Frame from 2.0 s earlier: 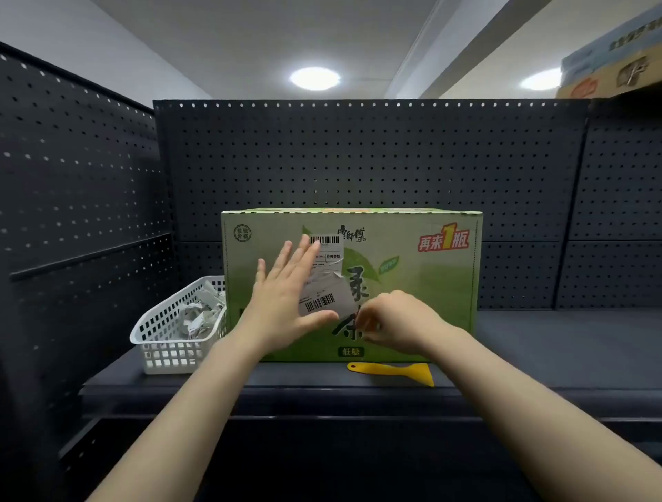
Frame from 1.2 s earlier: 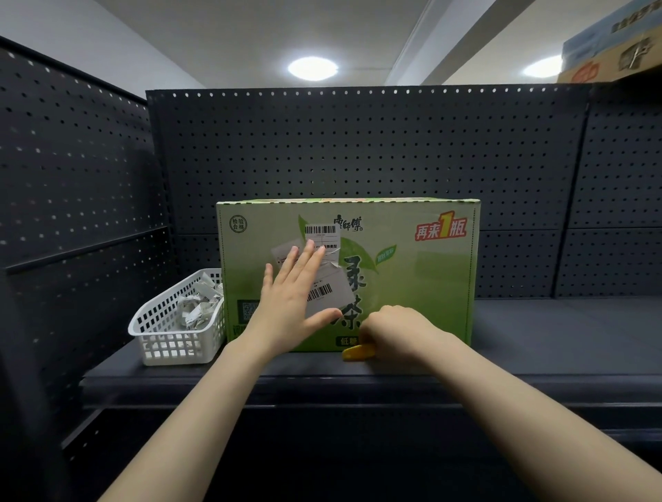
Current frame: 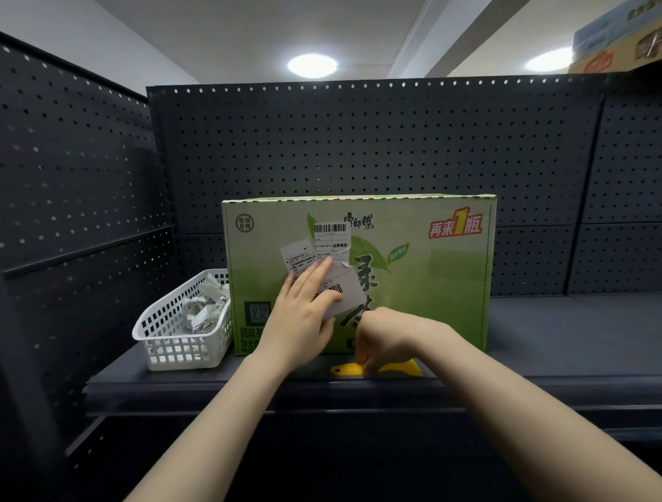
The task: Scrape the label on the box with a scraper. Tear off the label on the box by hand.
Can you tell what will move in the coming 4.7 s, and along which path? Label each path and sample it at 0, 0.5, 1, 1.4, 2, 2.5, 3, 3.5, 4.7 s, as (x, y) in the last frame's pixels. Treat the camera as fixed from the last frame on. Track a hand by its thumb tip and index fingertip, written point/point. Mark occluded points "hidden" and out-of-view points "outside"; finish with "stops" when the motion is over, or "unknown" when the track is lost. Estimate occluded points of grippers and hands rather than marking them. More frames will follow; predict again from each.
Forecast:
yellow plastic scraper: (380, 368) (351, 323) (359, 252) (392, 214) (379, 215) (384, 210) (394, 208) (381, 210) (364, 354)
left hand: (328, 315)/(337, 298) (346, 311)/(335, 307) (334, 255)/(315, 229) (351, 290)/(317, 209) (351, 292)/(319, 211) (351, 291)/(320, 210) (350, 295)/(320, 210) (349, 292)/(319, 210) (343, 229)/(345, 223)
right hand: (362, 372)/(360, 358) (353, 322)/(354, 315) (370, 263)/(358, 259) (381, 224)/(392, 222) (371, 223)/(383, 220) (377, 217)/(390, 209) (380, 216)/(388, 213) (372, 219)/(382, 215) (368, 333)/(365, 340)

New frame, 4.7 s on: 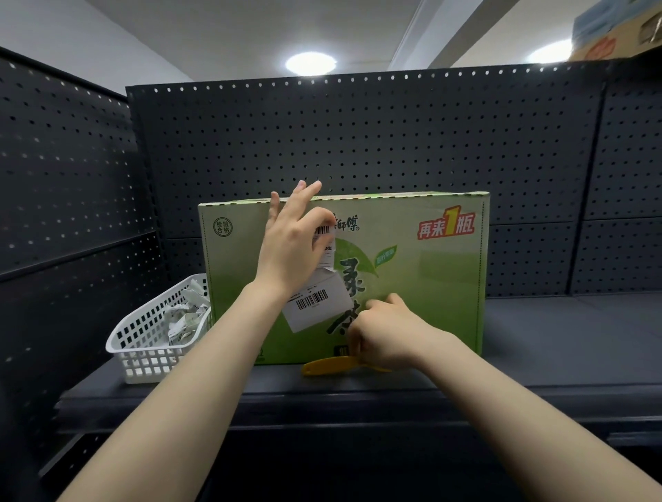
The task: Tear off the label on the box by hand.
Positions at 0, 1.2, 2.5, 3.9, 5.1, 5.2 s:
white barcode label: (320, 279) (320, 279) (320, 279) (320, 279) (305, 275) (306, 276)
left hand: (326, 232)/(328, 225) (325, 217)/(324, 221) (328, 221)/(328, 222) (301, 274)/(256, 215) stops
right hand: (355, 342)/(352, 348) (351, 211)/(350, 203) (356, 227)/(350, 215) (332, 220)/(339, 222) (330, 226)/(334, 227) (329, 228)/(332, 229)

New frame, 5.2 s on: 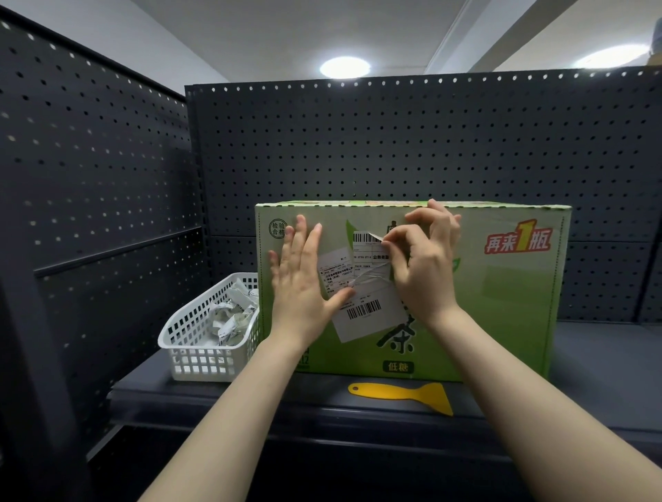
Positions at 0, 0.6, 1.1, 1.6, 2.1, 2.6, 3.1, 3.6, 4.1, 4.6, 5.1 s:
white barcode label: (360, 285) (359, 286) (358, 289) (356, 291) (351, 292) (354, 298) (355, 304) (352, 306) (345, 304) (337, 299) (340, 294)
left hand: (353, 286)/(315, 221) (365, 292)/(315, 225) (364, 291)/(315, 225) (366, 289)/(314, 226) (356, 298)/(315, 225) (353, 292)/(315, 226) (355, 308)/(315, 227) (352, 310)/(315, 227) (344, 306)/(318, 226) (327, 285)/(314, 225) (350, 302)/(315, 226)
right hand: (389, 236)/(391, 237) (382, 249)/(382, 252) (384, 267)/(381, 266) (379, 287)/(379, 286) (374, 300)/(375, 308) (382, 319)/(382, 324) (379, 336)/(378, 339) (378, 334)/(377, 334) (353, 343)/(351, 345) (314, 334)/(316, 333) (340, 276)/(337, 278)

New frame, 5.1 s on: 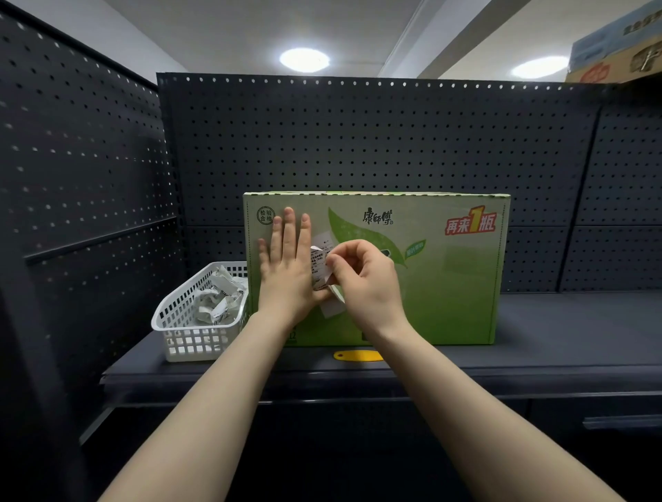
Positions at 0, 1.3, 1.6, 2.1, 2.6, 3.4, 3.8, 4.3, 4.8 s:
white barcode label: (325, 273) (337, 274) (335, 279) (334, 283) (336, 286) (336, 283) (338, 281) (339, 276) (332, 266)
left hand: (335, 279)/(302, 212) (336, 287)/(316, 261) (335, 285)/(317, 280) (331, 287)/(317, 285) (325, 293)/(317, 283) (328, 281)/(318, 283) (327, 276)/(319, 283) (326, 271)/(321, 277) (321, 263)/(321, 269)
right hand: (330, 254)/(328, 256) (348, 286)/(360, 254) (351, 288)/(361, 288) (342, 291)/(356, 308) (343, 285)/(349, 302) (346, 283)/(339, 291) (354, 281)/(344, 288) (348, 293)/(355, 275) (332, 278)/(342, 232)

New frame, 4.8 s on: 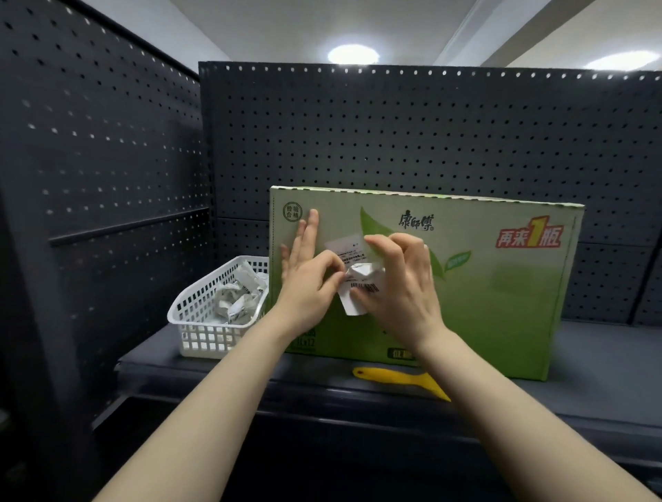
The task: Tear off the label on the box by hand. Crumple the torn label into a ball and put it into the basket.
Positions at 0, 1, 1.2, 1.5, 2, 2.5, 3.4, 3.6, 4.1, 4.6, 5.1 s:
white barcode label: (358, 273) (351, 274) (353, 275) (353, 271) (354, 273) (364, 288) (386, 273) (390, 264) (408, 283) (406, 284) (366, 286)
left hand: (346, 269)/(345, 275) (349, 280)/(345, 286) (350, 281)/(347, 286) (353, 280)/(348, 288) (364, 302)/(352, 262) (361, 286)/(357, 282) (375, 268)/(366, 237) (389, 263)/(386, 249) (409, 279)/(400, 272) (391, 270)/(399, 270) (354, 284)/(369, 266)
right hand: (358, 286)/(372, 236) (351, 281)/(358, 277) (350, 286)/(358, 282) (355, 278)/(363, 276) (359, 272)/(365, 269) (364, 282)/(378, 279) (424, 267)/(424, 265) (411, 270)/(414, 252) (409, 274)/(414, 252) (423, 289)/(418, 276) (372, 297)/(375, 274)

